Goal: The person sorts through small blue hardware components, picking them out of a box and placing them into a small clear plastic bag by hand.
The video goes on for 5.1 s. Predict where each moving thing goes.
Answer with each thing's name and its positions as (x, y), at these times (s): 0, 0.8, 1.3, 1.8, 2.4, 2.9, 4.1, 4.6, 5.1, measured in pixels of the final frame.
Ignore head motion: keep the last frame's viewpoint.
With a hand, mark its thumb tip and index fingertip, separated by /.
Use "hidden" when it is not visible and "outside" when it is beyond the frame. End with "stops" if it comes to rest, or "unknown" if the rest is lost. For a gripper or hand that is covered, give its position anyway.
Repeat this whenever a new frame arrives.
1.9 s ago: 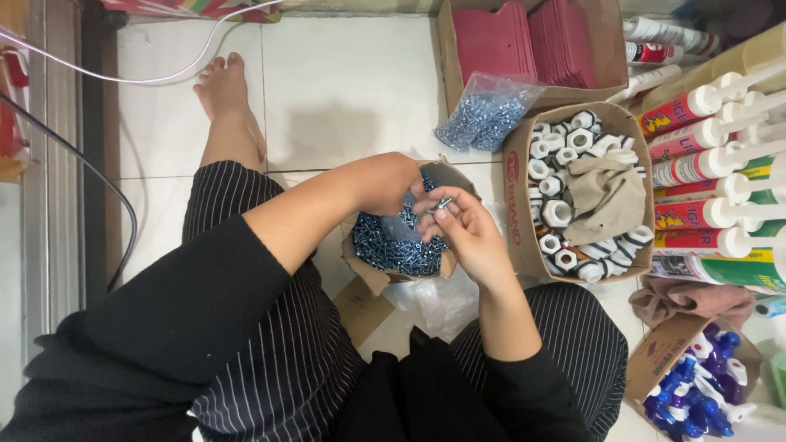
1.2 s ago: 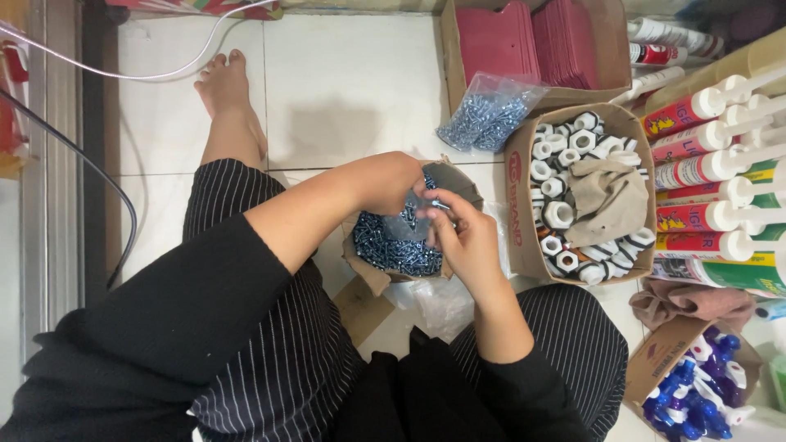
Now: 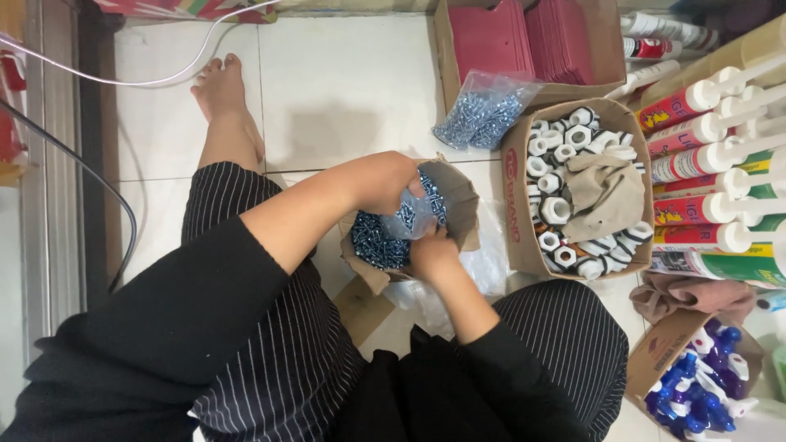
handful of blue screws: hidden (446, 216) (426, 214) (429, 215) (442, 213) (436, 207) hidden hidden hidden
handful of blue screws: hidden hidden hidden hidden hidden hidden hidden (463, 213) (440, 208)
left hand: (392, 200)/(419, 194) (393, 204)/(418, 196) (397, 206)/(409, 197) (397, 203)/(402, 199) (396, 205)/(417, 197) (397, 205)/(409, 195) (398, 204)/(422, 198) (396, 203)/(421, 197) (400, 206)/(413, 197)
right hand: (409, 269)/(425, 228) (445, 215)/(435, 210) (426, 213)/(410, 203) (431, 213)/(418, 198) (441, 210)/(442, 202) (429, 213)/(430, 196) (424, 256)/(422, 255) (455, 223)/(452, 215) (443, 206)/(426, 196)

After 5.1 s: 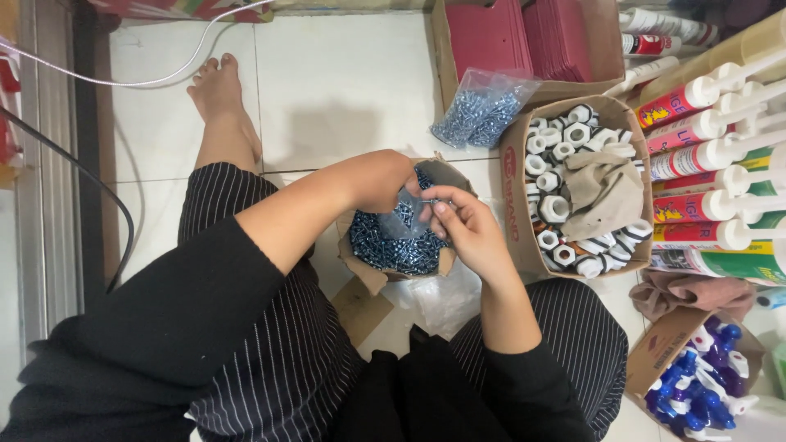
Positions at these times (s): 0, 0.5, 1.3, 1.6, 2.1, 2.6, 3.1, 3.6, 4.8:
handful of blue screws: (435, 204) (430, 207) (430, 208) (422, 214) hidden hidden hidden hidden hidden
handful of blue screws: hidden hidden hidden hidden hidden hidden (435, 230) (438, 209) (432, 218)
right hand: (438, 202)/(421, 192) (434, 199)/(417, 200) (425, 209)/(424, 193) (423, 211)/(412, 194) (458, 187)/(451, 162) (407, 260)/(414, 247) (430, 247)/(426, 245) (414, 230)/(405, 220) (419, 221)/(431, 215)

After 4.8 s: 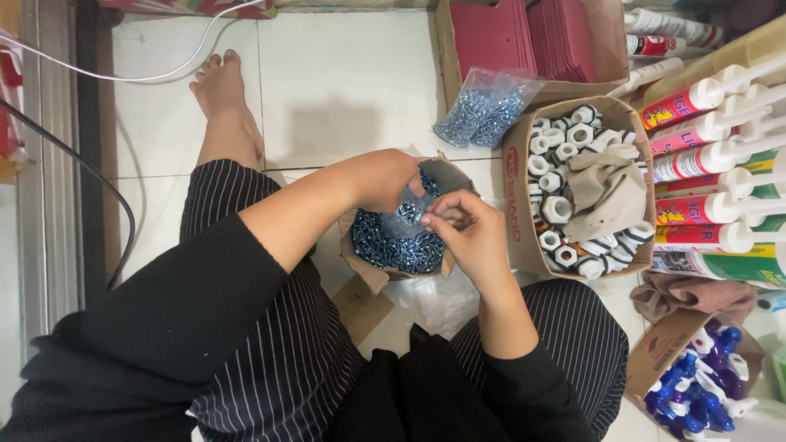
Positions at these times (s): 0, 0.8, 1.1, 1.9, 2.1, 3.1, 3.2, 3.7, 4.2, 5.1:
handful of blue screws: hidden hidden hidden (445, 207) (431, 209) (421, 207) (422, 208) hidden hidden hidden
right hand: (422, 219)/(434, 214) (414, 256)/(423, 244) (417, 241)/(418, 244) (438, 213)/(436, 191) (421, 214)/(424, 193) (432, 211)/(408, 203) (430, 210)/(409, 202) (446, 210)/(430, 196) (394, 262)/(419, 249) (454, 199)/(445, 189)

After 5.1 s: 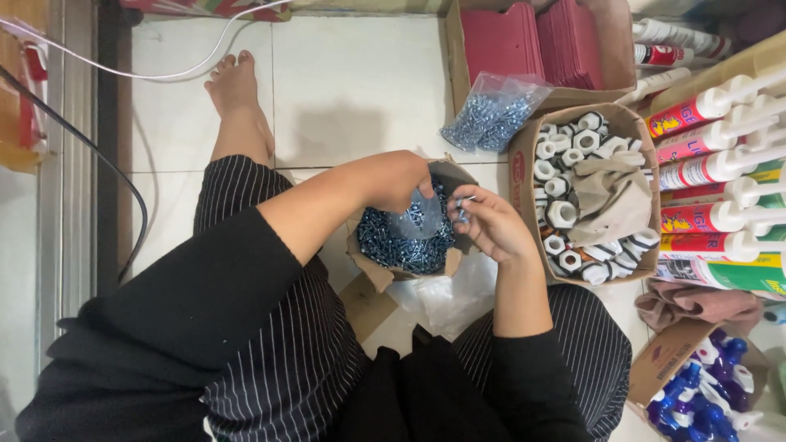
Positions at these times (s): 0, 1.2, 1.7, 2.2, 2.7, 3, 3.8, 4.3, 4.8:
handful of blue screws: (463, 206) (437, 209) (435, 213) hidden hidden hidden hidden hidden hidden
handful of blue screws: hidden hidden hidden hidden hidden hidden (453, 217) (435, 215) (436, 218)
left hand: (403, 202)/(428, 195) (401, 199)/(415, 203) (403, 200)/(408, 206) (404, 201)/(409, 201) (400, 204)/(425, 200) stops
right hand: (464, 203)/(455, 193) (435, 210)/(447, 211) (429, 208)/(430, 206) (452, 209)/(420, 195) (441, 227)/(435, 222) (417, 253)/(423, 250) (456, 215)/(451, 208) (440, 208)/(439, 207) (442, 203)/(442, 211)

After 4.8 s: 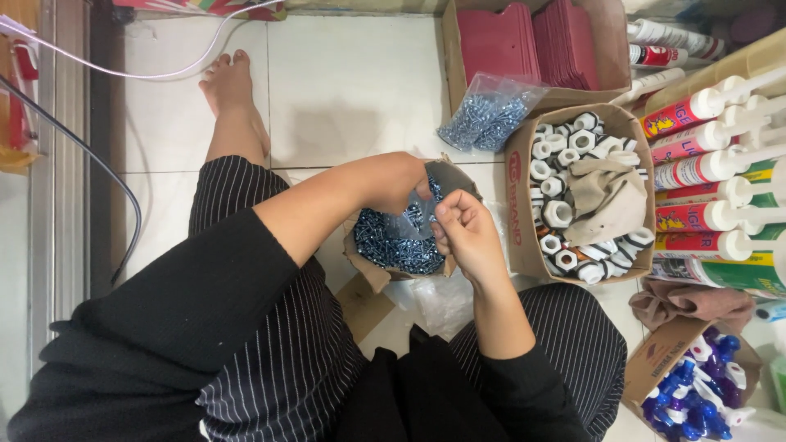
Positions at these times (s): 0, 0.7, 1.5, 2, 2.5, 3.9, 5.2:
right hand: (440, 202)/(440, 210) (448, 205)/(439, 198) (452, 196)/(442, 196) (418, 248)/(419, 251) (422, 256)/(422, 250) (439, 213)/(436, 194) (456, 209)/(452, 201)

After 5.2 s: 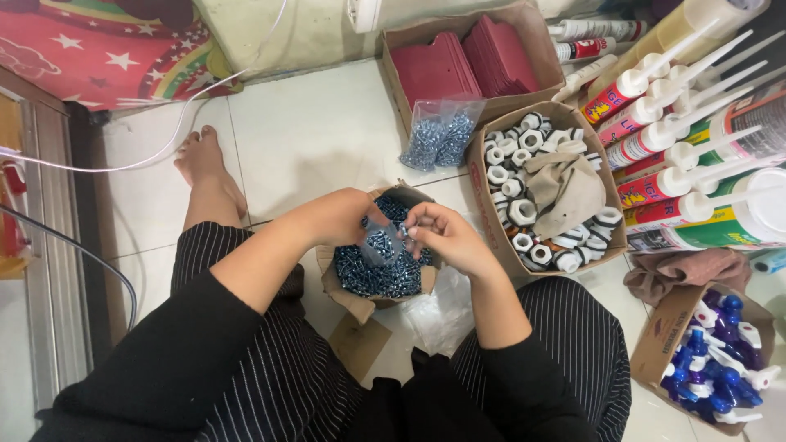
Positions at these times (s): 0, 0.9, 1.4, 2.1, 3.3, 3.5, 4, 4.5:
handful of blue screws: (404, 231) (385, 237) (393, 237) hidden hidden hidden hidden hidden
right hand: (412, 233)/(408, 226) (386, 241)/(380, 231) (408, 239)/(389, 215) (393, 292)/(404, 267) (388, 240)/(387, 235) (389, 237)/(389, 237) (381, 243)/(379, 234) (385, 244)/(381, 262)

